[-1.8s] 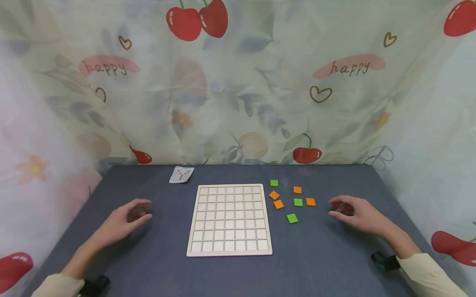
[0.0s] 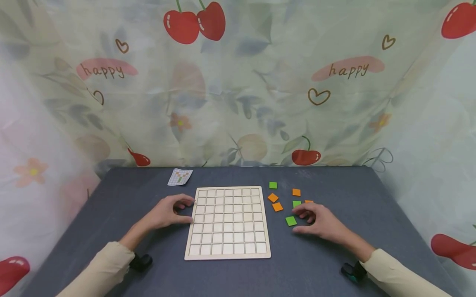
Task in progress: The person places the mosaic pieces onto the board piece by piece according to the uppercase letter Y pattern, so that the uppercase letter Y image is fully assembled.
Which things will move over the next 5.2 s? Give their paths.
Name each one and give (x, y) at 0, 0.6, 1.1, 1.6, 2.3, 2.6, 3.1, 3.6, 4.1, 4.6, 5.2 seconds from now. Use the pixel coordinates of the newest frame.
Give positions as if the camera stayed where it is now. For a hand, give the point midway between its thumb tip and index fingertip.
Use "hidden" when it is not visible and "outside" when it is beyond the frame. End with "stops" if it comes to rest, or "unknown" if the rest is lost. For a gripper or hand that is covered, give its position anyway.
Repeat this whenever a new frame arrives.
green square mosaic tile: (291, 221) (291, 221) (291, 222) (295, 221) (296, 225) (287, 227) (272, 230) (256, 232) (237, 236) (230, 237) (228, 237)
right hand: (291, 218) (287, 219) (288, 220) (291, 221) (292, 224) (284, 225) (271, 228) (255, 231) (236, 233) (230, 235) (228, 235)

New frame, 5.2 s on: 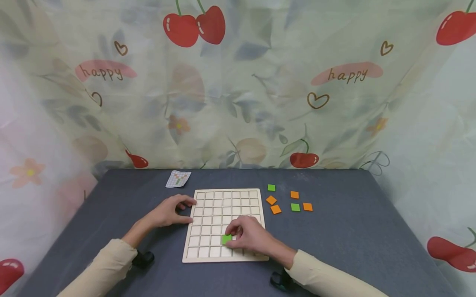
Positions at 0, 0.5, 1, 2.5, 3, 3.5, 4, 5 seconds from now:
right hand: (226, 238) (225, 238) (227, 237) (290, 214) (295, 208) stops

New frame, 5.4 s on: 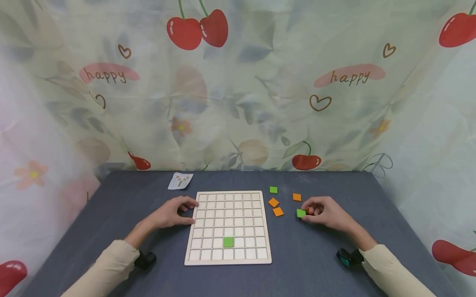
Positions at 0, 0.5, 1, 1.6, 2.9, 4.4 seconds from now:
green square mosaic tile: (301, 213) (300, 214) (295, 214) (283, 219) (250, 226) (230, 231)
right hand: (300, 213) (299, 214) (294, 213) (282, 218) (249, 224) (230, 229)

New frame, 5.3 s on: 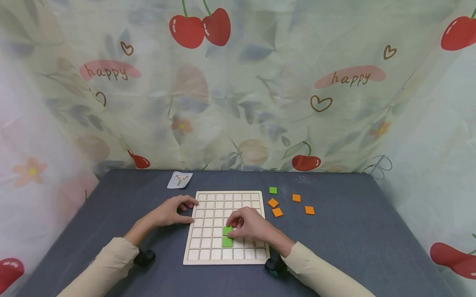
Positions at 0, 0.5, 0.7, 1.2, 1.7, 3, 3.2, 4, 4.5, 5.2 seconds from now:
right hand: (227, 229) (235, 226) (241, 224) (257, 221) (274, 209) (272, 188) (272, 188) (271, 188) (272, 189) (276, 188)

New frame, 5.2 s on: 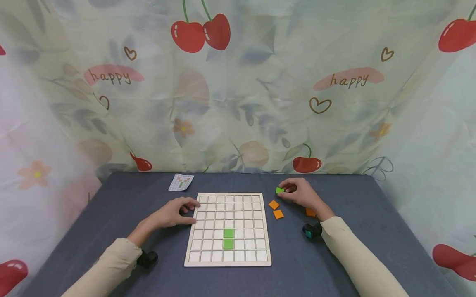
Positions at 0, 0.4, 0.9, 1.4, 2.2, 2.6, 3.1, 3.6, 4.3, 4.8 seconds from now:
green square mosaic tile: (280, 191) (279, 193) (274, 200) (266, 210) (246, 219) (238, 221) (232, 222) (230, 223) stops
right hand: (277, 190) (277, 192) (272, 201) (265, 209) (245, 217) (236, 219) (231, 220) (229, 220) stops

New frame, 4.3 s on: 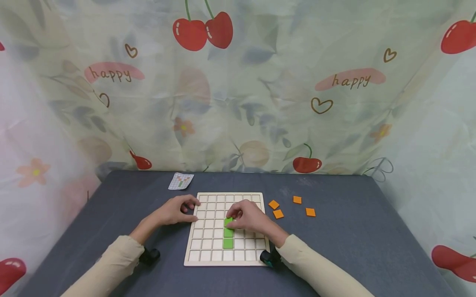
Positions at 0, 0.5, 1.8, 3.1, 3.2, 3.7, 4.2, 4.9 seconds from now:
right hand: (227, 220) (227, 220) (265, 213) (276, 212) stops

